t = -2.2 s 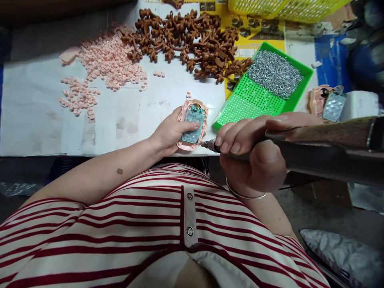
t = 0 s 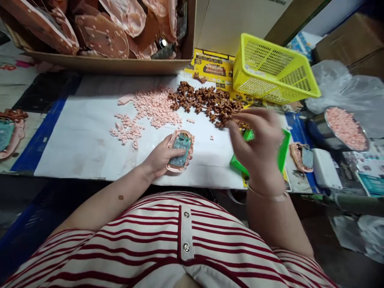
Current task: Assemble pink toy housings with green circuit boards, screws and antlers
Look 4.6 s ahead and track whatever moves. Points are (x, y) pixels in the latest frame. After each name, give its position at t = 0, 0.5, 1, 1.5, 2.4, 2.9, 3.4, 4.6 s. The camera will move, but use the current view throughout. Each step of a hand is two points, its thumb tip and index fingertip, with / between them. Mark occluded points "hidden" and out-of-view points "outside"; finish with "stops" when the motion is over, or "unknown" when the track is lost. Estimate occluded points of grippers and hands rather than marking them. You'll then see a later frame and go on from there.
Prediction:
pink toy housing with green circuit board fitted: (180, 151) (174, 146) (180, 156) (180, 158) (181, 160) (181, 164) (184, 169) (23, 132)
brown plastic antler piece: hidden (205, 109) (196, 141) (205, 135) (194, 136) (191, 140) (198, 153) (24, 112)
left hand: (191, 151)/(185, 139) (187, 149)/(186, 138) (190, 156)/(189, 140) (190, 158)/(191, 144) (192, 162)/(193, 147) (189, 165)/(193, 154) (193, 172)/(197, 163) (38, 130)/(19, 120)

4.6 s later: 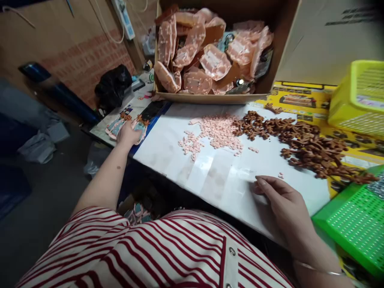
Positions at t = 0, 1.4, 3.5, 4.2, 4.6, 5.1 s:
pink toy housing shell: hidden outside (236, 129) (242, 134) (246, 137) (256, 154)
green circuit board with brown back: hidden hidden (215, 178) (216, 175) (237, 197) (284, 191)
small round black speaker: hidden hidden (227, 170) (229, 165) (274, 174) (320, 171)
left hand: (145, 131)/(140, 124) outside (224, 146)/(244, 121) unknown
right hand: (256, 178)/(255, 179) (244, 178)/(237, 178) (228, 193)/(222, 166) (228, 176)/(226, 165) (267, 181)/(275, 170) (308, 179)/(340, 166)

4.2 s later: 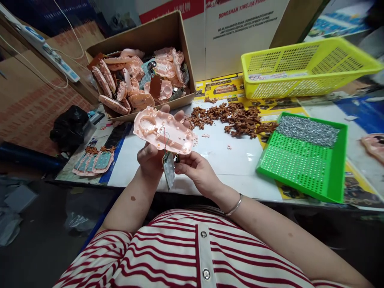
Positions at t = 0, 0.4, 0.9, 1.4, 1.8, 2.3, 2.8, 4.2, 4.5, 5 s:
pink toy housing shell: (166, 132) (169, 133) (181, 142) (188, 153) (185, 153) (189, 155) (195, 161) (198, 172) (190, 172) (191, 177)
green circuit board with brown back: (169, 170) (179, 178) (205, 160) (206, 173) (202, 167) (205, 174) (214, 184) hidden (207, 188) (218, 169)
small round black speaker: (176, 158) (203, 151) (210, 138) (197, 140) (194, 140) (195, 142) (199, 146) (201, 159) (191, 157) (195, 163)
right hand: (174, 166)/(178, 159) (203, 157)/(200, 148) (213, 145)/(211, 131) (200, 144)/(194, 135) (198, 143)/(192, 134) (199, 144)/(193, 138) (206, 151)/(197, 145) (202, 162)/(203, 156) (199, 182)/(197, 155) (217, 161)/(217, 150)

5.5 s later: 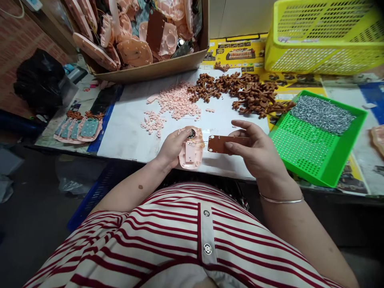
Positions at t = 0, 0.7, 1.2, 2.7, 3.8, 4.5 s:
pink toy housing shell: (191, 148) (196, 158) (199, 161) (204, 162) (208, 163) (212, 161)
green circuit board with brown back: (223, 145) (227, 136) (220, 133) (219, 132) (222, 138) (232, 134)
small round black speaker: (191, 133) (200, 143) (203, 146) (204, 146) hidden (212, 146)
left hand: (194, 129)/(195, 131) (209, 143)/(209, 143) (207, 142)/(214, 145) (210, 156)/(214, 145) (220, 150)/(216, 145) (226, 149)/(218, 148)
right hand: (224, 145)/(231, 124) (224, 133)/(232, 120) (219, 131)/(226, 116) (219, 131)/(224, 116) (224, 148)/(223, 128) (230, 135)/(231, 124)

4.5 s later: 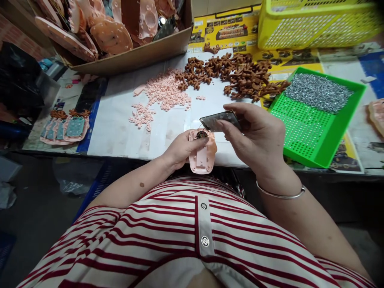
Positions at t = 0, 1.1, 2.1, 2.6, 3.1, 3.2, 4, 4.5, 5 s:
green circuit board with brown back: (220, 122) (230, 129) (223, 123) (224, 122) (219, 125) (220, 124) (225, 128) (211, 148) (210, 150)
small round black speaker: (202, 136) (208, 138) (208, 138) (210, 139) (208, 139) (208, 138) (208, 136) (207, 135) (206, 133)
left hand: (215, 138)/(209, 138) (217, 141)/(216, 140) (217, 139)/(211, 142) (218, 141)/(214, 142) (218, 142)/(211, 142) (218, 143)/(211, 141) (215, 143)/(211, 140) (210, 140)/(212, 138) (211, 142)/(216, 134)
right hand: (217, 122)/(218, 111) (237, 118)/(236, 114) (223, 119)/(227, 127) (225, 112)/(233, 131) (220, 121)/(218, 124) (221, 122)/(218, 125) (230, 128)/(225, 128) (217, 157)/(210, 155) (214, 161)/(204, 159)

